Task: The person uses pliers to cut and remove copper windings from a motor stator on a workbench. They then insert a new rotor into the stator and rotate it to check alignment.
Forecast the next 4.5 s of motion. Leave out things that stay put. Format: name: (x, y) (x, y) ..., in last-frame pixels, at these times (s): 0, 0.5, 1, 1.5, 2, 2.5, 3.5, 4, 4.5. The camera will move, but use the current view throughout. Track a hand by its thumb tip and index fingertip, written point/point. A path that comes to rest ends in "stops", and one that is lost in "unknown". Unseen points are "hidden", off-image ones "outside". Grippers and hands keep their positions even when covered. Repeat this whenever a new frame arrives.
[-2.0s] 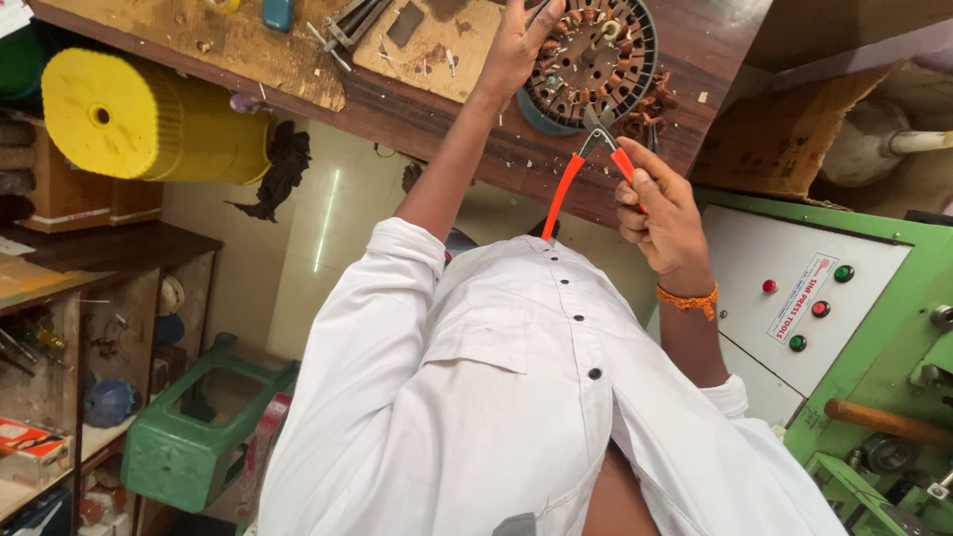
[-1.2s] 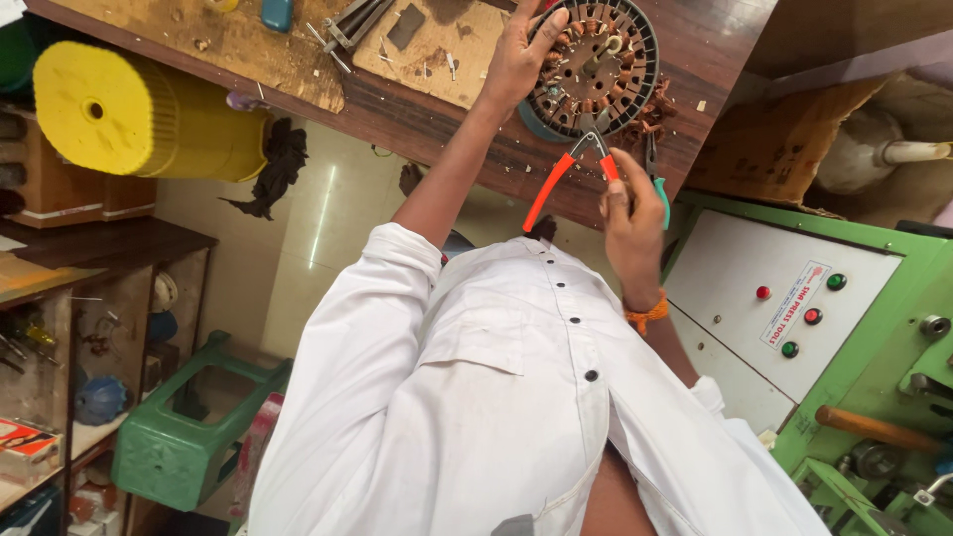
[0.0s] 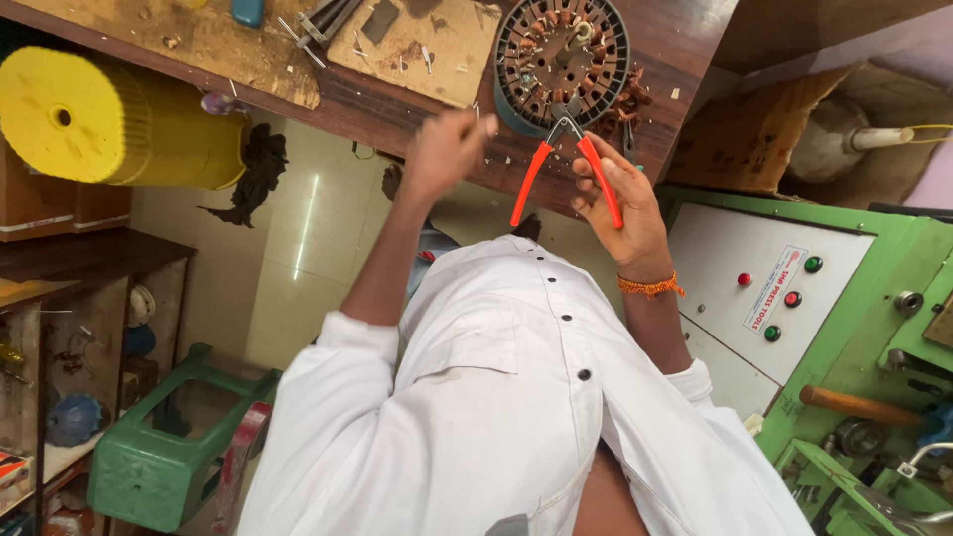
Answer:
round motor stator with copper windings: (563, 57) (563, 57) (563, 57) (564, 51) (564, 41) (559, 37) (565, 50) stops
left hand: (491, 125)/(479, 138) (548, 220)/(527, 232) (489, 110)/(495, 140) (516, 53)/(489, 5) (516, 49)/(506, 9) (507, 40)/(500, 2) (514, 31)/outside stops
right hand: (609, 164)/(591, 138) (580, 155)/(536, 176) (568, 158)/(541, 182) (568, 154)/(519, 165) (561, 157)/(536, 178) (555, 149)/(565, 152) (594, 156)/(584, 126) (588, 150)/(586, 118) (590, 150)/(584, 117)

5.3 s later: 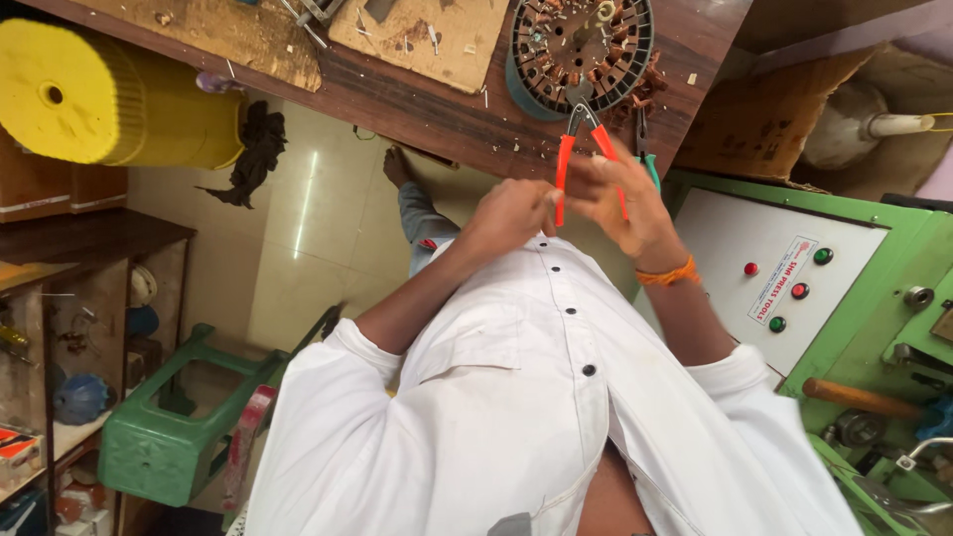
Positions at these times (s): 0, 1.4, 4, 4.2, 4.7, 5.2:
red-handled cutting pliers: (585, 141) (582, 138) (566, 144) (567, 145) (573, 136) (580, 138)
left hand: (560, 194)/(549, 216) outside outside (501, 77)/(486, 73) (559, 194)/(536, 214) (497, 80)/(502, 97)
right hand: (607, 166)/(584, 139) (582, 151)/(560, 175) (601, 146)/(585, 125) (606, 169)/(593, 128) (583, 146)/(537, 167) (585, 150)/(557, 173)

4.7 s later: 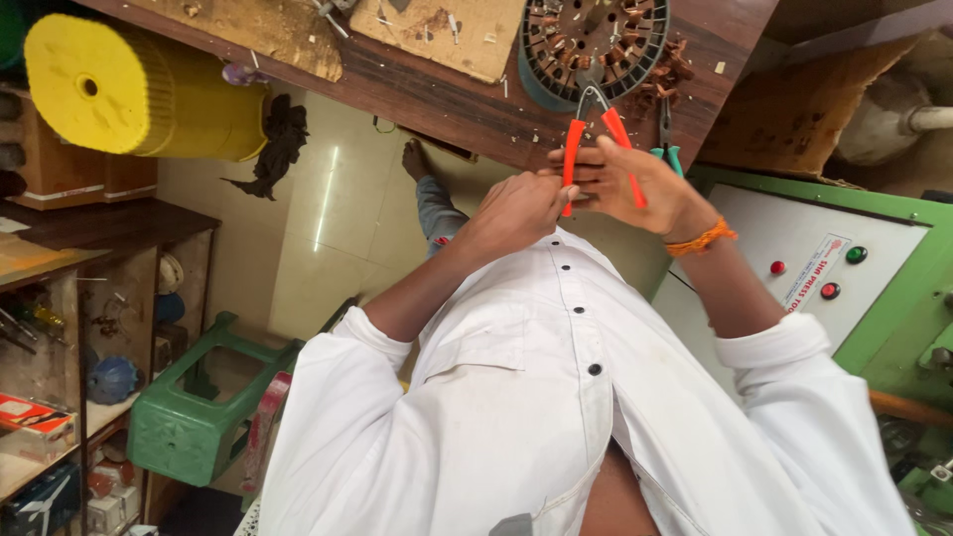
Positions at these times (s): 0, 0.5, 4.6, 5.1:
red-handled cutting pliers: (594, 127) (585, 123) (610, 132) (617, 136)
left hand: (578, 186)/(554, 206) (517, 68)/(522, 86) unknown
right hand: (604, 137)/(556, 158) (606, 141)/(576, 165) (632, 129)/(617, 105) (636, 147)/(645, 99)

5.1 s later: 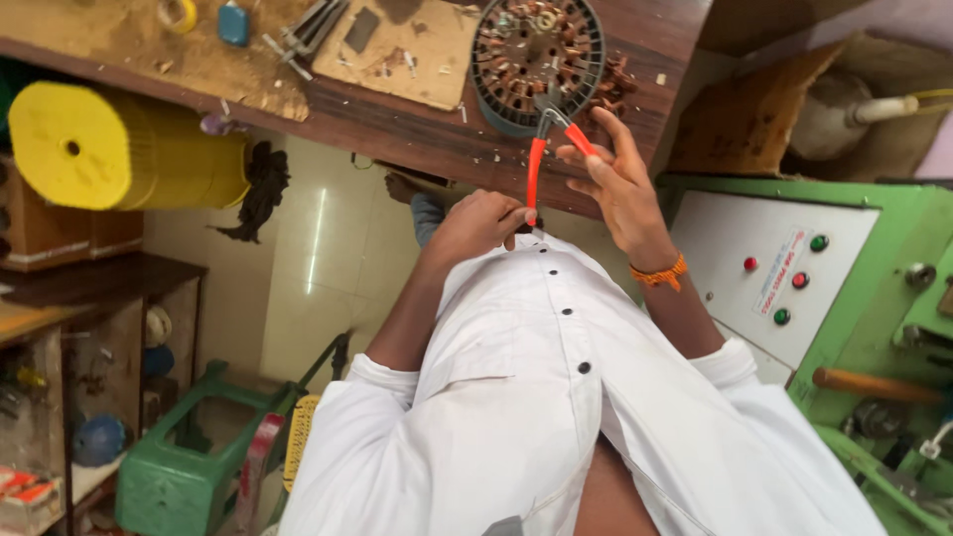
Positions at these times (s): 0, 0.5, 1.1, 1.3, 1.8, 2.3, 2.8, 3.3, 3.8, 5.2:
red-handled cutting pliers: (555, 141) (549, 131) (537, 129) (544, 132) (556, 138) (598, 192) (397, 86) (387, 48) stops
round motor stator with copper windings: (538, 55) (538, 55) (550, 55) (548, 54) (543, 51) (530, 47) (530, 47) (530, 47) (536, 57) (550, 35)
left hand: (533, 213)/(523, 227) (554, 186)/(537, 202) outside unknown
right hand: (593, 157)/(596, 113) (580, 138)/(539, 163) (578, 154)/(548, 182) (589, 159)/(563, 187) (562, 177)/(566, 175) (600, 217)/(596, 192) (433, 123)/(445, 76) (443, 152)/(449, 131) (591, 184)/(586, 177) (530, 102)/outside

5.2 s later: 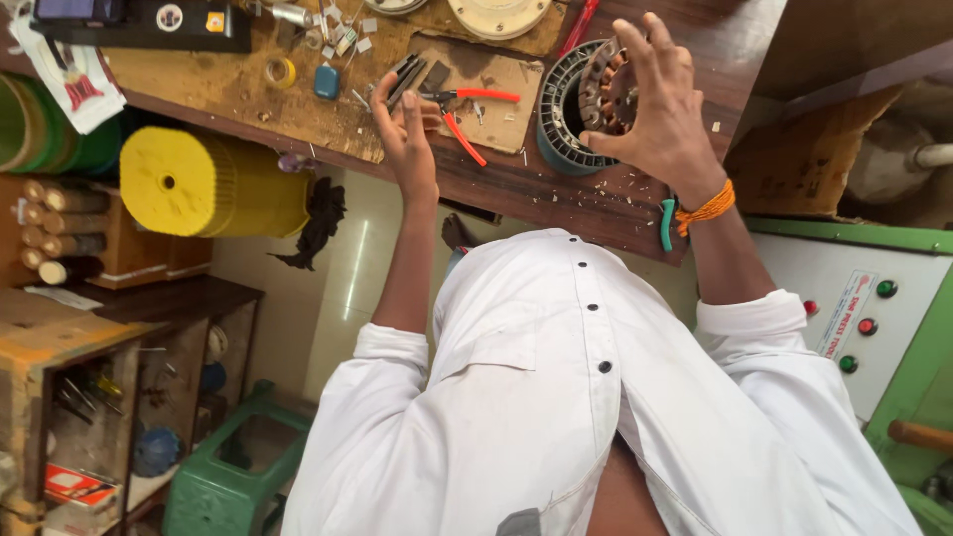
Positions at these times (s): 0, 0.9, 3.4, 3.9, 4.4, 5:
green-handled needle-nose pliers: (669, 211) (663, 215) (658, 194) (688, 201) (703, 183) (650, 182)
round motor stator with copper windings: (614, 89) (598, 107) hidden hidden hidden (612, 119)
left hand: (409, 96)/(398, 75) (591, 163)/(606, 67) unknown
right hand: (588, 148)/(622, 28) (638, 228)/(682, 195) (653, 197)/(659, 174) (671, 196)/(689, 206) (710, 192)/(717, 173) (647, 193)/(663, 168)

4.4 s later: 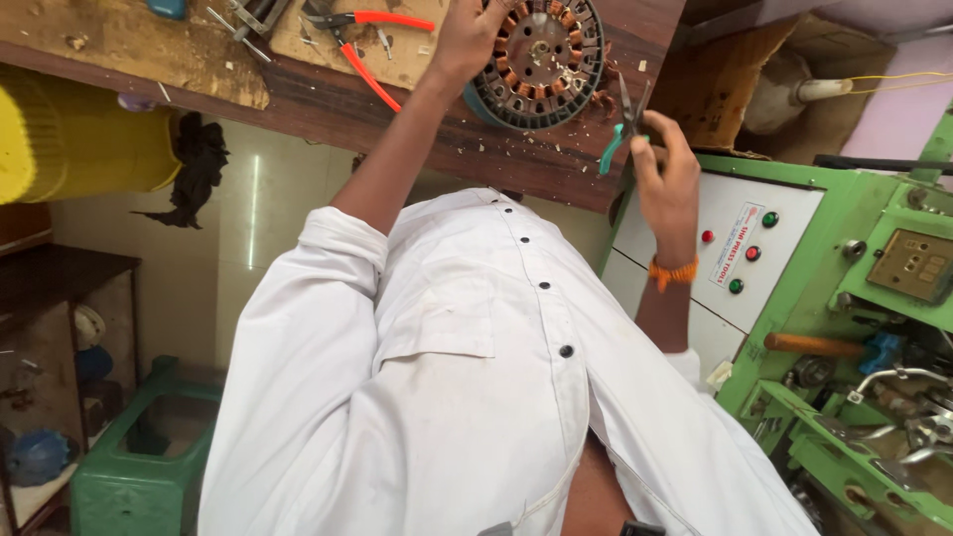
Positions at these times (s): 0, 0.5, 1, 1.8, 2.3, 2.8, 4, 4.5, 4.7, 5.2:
green-handled needle-nose pliers: (628, 128) (579, 130) (575, 136) (610, 127) (587, 128) (572, 117) (607, 136) (612, 129) (608, 123) (586, 122)
round motor stator with copper windings: hidden (535, 52) (541, 54) (536, 42) (538, 37) (538, 32) (536, 33) (533, 33) stops
right hand: (634, 137)/(640, 115) (575, 141)/(589, 111) (566, 151)/(567, 137) (600, 130)/(613, 126) (595, 139)/(606, 115) (568, 122)/(582, 88) (592, 127)/(600, 128) (621, 132)/(628, 113) (620, 128)/(619, 114) (597, 137)/(600, 115)

